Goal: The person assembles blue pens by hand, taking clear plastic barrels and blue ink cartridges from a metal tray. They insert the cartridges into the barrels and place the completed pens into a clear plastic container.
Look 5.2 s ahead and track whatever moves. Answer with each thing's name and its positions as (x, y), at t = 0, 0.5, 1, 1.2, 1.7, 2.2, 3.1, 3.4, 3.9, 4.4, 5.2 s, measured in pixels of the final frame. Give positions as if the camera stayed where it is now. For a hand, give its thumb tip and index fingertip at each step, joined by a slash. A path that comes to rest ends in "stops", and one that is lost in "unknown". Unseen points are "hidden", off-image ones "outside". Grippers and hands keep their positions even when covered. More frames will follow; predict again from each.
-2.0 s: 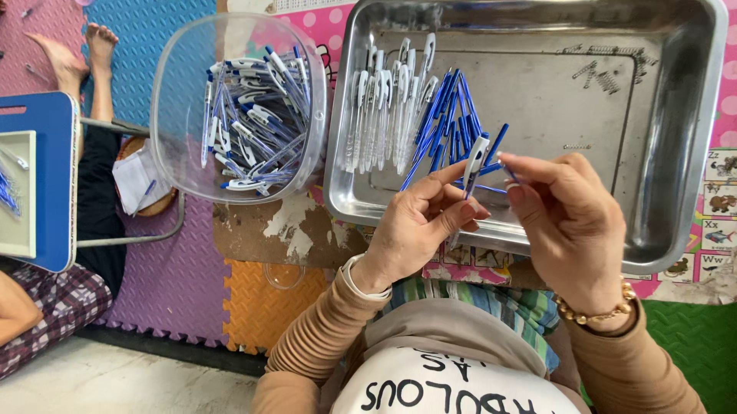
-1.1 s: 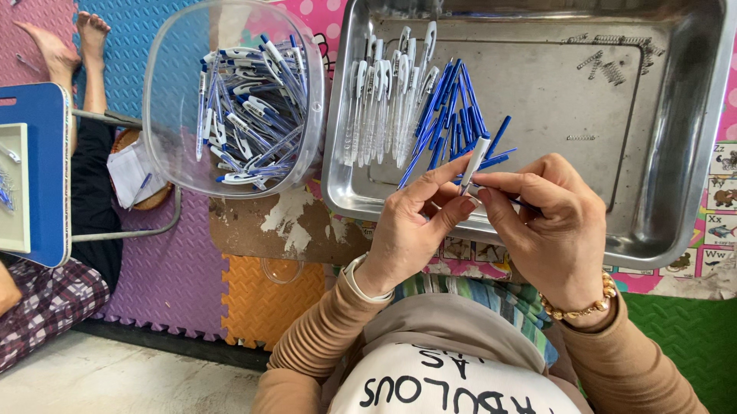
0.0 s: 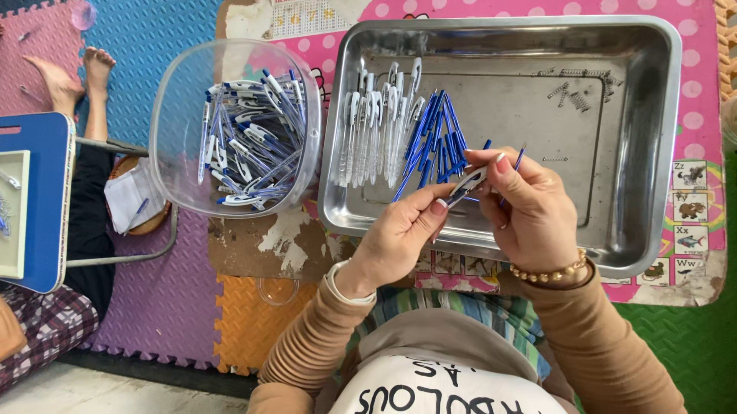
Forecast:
clear pen barrel with white clip: (456, 195) (464, 189) (446, 177) (445, 180) (447, 180) (444, 188) (454, 192) (447, 192) (448, 201) stops
thin blue ink refill: (518, 161) (537, 159) hidden hidden hidden hidden (542, 168) (533, 174) (535, 177) stops
short blue pen plunger: hidden hidden hidden hidden hidden hidden (510, 156) (503, 167) (494, 169) (493, 171) (486, 178)
left hand: (441, 205)/(465, 191) (452, 201)/(466, 176) (435, 197)/(447, 171) (437, 200)/(445, 171) (439, 196)/(439, 165) (433, 200)/(450, 178) (434, 203)/(455, 192) (430, 201)/(446, 182) (432, 209)/(448, 200) (433, 211)/(447, 196) (432, 214)/(446, 203)
right hand: (499, 158)/(478, 156) (517, 147)/(489, 145) (458, 193)/(456, 184) (459, 193)/(456, 184) (459, 186)/(456, 179) (487, 164)/(476, 155) (506, 154)/(492, 161) (496, 164)/(490, 178) (497, 161)/(480, 163) (500, 159)/(485, 168) (496, 165)/(474, 169)

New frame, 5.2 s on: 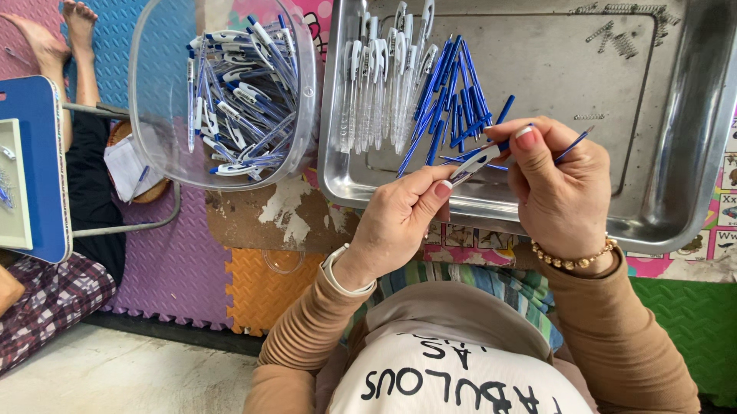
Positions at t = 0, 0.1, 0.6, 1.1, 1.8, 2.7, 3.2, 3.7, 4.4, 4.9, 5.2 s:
clear pen barrel with white clip: (461, 174) (460, 175) (478, 139) (396, 139) (454, 153) (338, 174) (480, 112) (444, 56) hidden hidden hidden
clear pen barrel with white clip: hidden hidden hidden hidden hidden hidden hidden hidden hidden (210, 96) (243, 136)
thin blue ink refill: (570, 147) (580, 141) (546, 142) (603, 130) (568, 143) hidden hidden hidden (519, 167) hidden hidden
short blue pen plunger: (509, 143) (512, 140) (501, 150) (560, 127) (519, 143) hidden hidden hidden hidden hidden hidden
left hand: (444, 186)/(461, 172) (442, 188)/(460, 175) (482, 135)/(473, 126) (394, 139)/(397, 126) (450, 170)/(444, 162) (350, 164)/(347, 159) (482, 122)/(479, 116) (430, 94)/(437, 53) (260, 125)/(257, 95) (221, 98)/(212, 92) (212, 100)/(172, 64)
right hand: (523, 127)/(494, 132) (539, 118)/(512, 125) (524, 115)/(501, 128) (543, 127)/(534, 119) (498, 162)/(493, 142) (409, 99)/(399, 106) (493, 128)/(494, 118) (590, 71)/(593, 74) (506, 172)/(502, 150) (457, 179)/(441, 131) (472, 145)/(464, 137)

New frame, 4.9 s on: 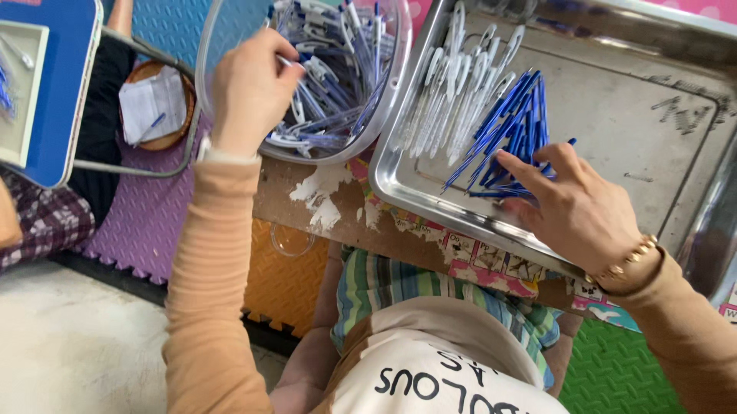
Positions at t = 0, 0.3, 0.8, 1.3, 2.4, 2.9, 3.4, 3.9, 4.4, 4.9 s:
clear pen barrel with white clip: (288, 63) (374, 112) (508, 183) (498, 200) (495, 211) (492, 212) (518, 175) (501, 174) (516, 176) (525, 167)
left hand: (298, 69)/(291, 60) (360, 69)/(337, 24) (510, 151)/(520, 119) (514, 168)/(527, 139) (514, 179)/(529, 153) (517, 184)/(531, 166) (515, 189)/(524, 157) (499, 179)/(510, 155) (509, 191)/(521, 159) (517, 185)/(524, 150)
right hand: (508, 205)/(504, 155) (550, 176)/(540, 166) (534, 184)/(531, 173) (519, 195)/(517, 187) (517, 205)/(517, 200) (513, 210)/(514, 208) (532, 186)/(528, 183) (538, 184)/(531, 178) (533, 184)/(531, 178) (539, 176)/(536, 174)

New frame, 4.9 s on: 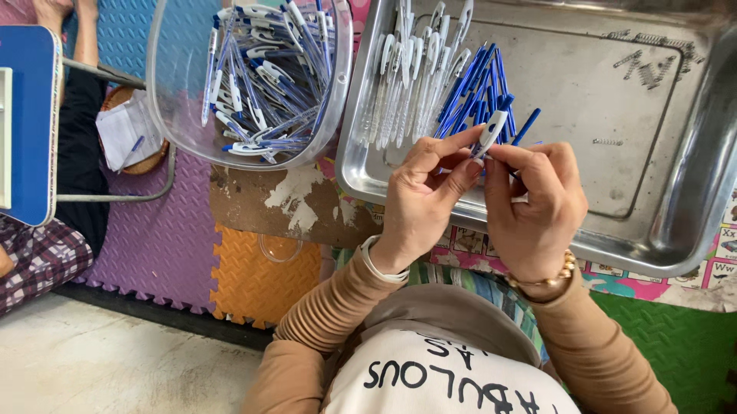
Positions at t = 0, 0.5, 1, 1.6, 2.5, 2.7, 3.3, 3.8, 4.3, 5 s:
clear pen barrel with white clip: (481, 147) (493, 173) (482, 177) (536, 143) (497, 126) (502, 128) (429, 127) (414, 115) (413, 97) hidden
thin blue ink refill: hidden (605, 129) (646, 139) (590, 162) (581, 151) (595, 150) (575, 124) hidden hidden hidden
short blue pen plunger: hidden (545, 139) (602, 120) (553, 173) (552, 145) (563, 141) (565, 130) (730, 42) (490, 94) hidden
thin blue ink refill: hidden hidden hidden hidden hidden hidden (514, 172) (656, 113) hidden hidden
left hand: (474, 167)/(477, 131) (474, 181)/(492, 165) (459, 186)/(481, 177) (517, 134)/(507, 148) (484, 123)/(489, 113) (489, 118)/(494, 112) (414, 139)/(420, 113) (388, 144)/(402, 112) (404, 110)/(399, 84) (340, 205)/(346, 187)
right hand: (498, 155)/(493, 153) (572, 120)/(547, 119) (649, 102)/(616, 107) (566, 129)/(534, 127) (539, 146)/(532, 134) (548, 140)/(538, 136) (550, 137)/(549, 149) (701, 59)/(676, 59) (491, 99)/(480, 105) (590, 119)/(589, 113)

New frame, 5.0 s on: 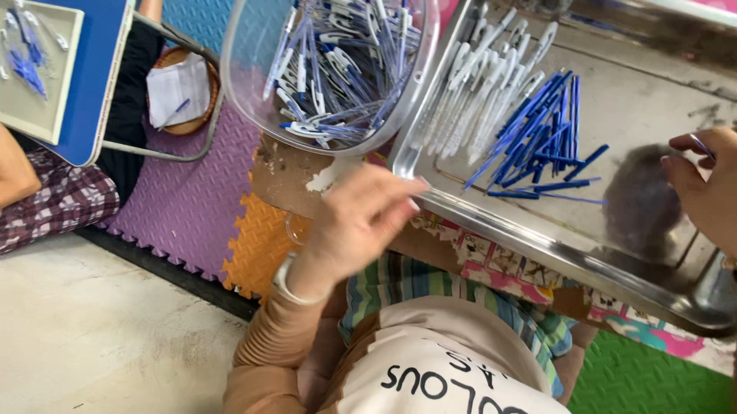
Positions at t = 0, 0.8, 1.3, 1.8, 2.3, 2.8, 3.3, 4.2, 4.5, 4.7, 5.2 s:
clear pen barrel with white clip: hidden hidden (451, 62) (539, 167) (533, 175) (536, 176) (543, 178) (559, 192) (565, 193) (559, 198) (558, 201)
thin blue ink refill: hidden hidden hidden (564, 172) hidden hidden hidden (643, 203) (645, 206) (705, 214) (652, 225)
short blue pen plunger: hidden hidden hidden hidden hidden hidden hidden (619, 173) (640, 163) (635, 184) (634, 185)
left hand: (408, 198)/(420, 182) (397, 45)/(378, 65) (453, 65)/(459, 50) (532, 188)/(544, 157) (524, 194)/(536, 166) (527, 191)/(537, 167) (530, 192)/(540, 170) (533, 198)/(546, 194) (538, 200)/(554, 197) (531, 205)/(542, 199) (530, 204)/(545, 202)
right hand: (661, 161)/(662, 154) (563, 194)/(546, 179) (555, 191)/(541, 155) (561, 180)/(561, 171) (546, 187)/(547, 177) (555, 183)/(551, 179) (553, 187)/(557, 178) (652, 153)/(611, 150) (654, 164)/(610, 157) outside/(699, 150) (627, 186)/(612, 190)

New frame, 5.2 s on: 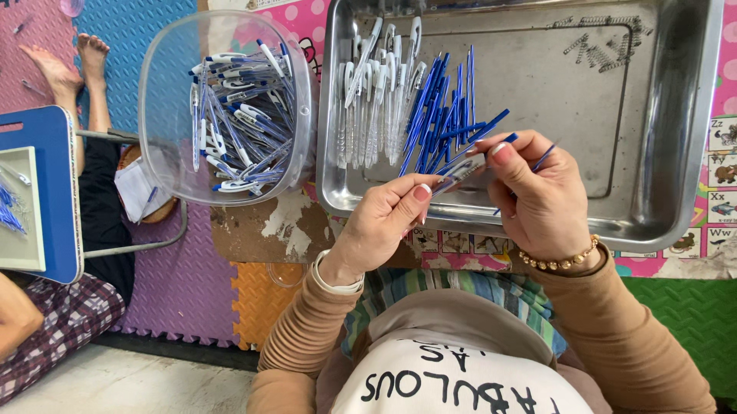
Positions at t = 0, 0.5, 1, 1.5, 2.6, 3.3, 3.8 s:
clear pen barrel with white clip: (450, 178) (440, 176) (401, 164) (394, 149) (366, 109) hidden hidden
clear pen barrel with white clip: hidden hidden hidden hidden hidden (245, 137) (393, 177)
thin blue ink refill: (532, 173) (560, 169) (635, 154) hidden hidden hidden (464, 182)
short blue pen plunger: (504, 143) (557, 131) (631, 104) (516, 101) hidden hidden hidden
thin blue ink refill: hidden (508, 152) (541, 147) (471, 144) hidden hidden hidden
left hand: (424, 191)/(445, 182) (419, 189)/(431, 170) (386, 172)/(399, 158) (378, 159)/(392, 145) (362, 131)/(365, 105) (232, 135)/(225, 124) (385, 164)/(392, 143)
right hand: (498, 146)/(491, 153) (586, 108)/(574, 110) (662, 85)/(647, 87) (529, 81)/(523, 78) (582, 40)/(588, 37) (513, 171)/(512, 155) (467, 186)/(461, 175)

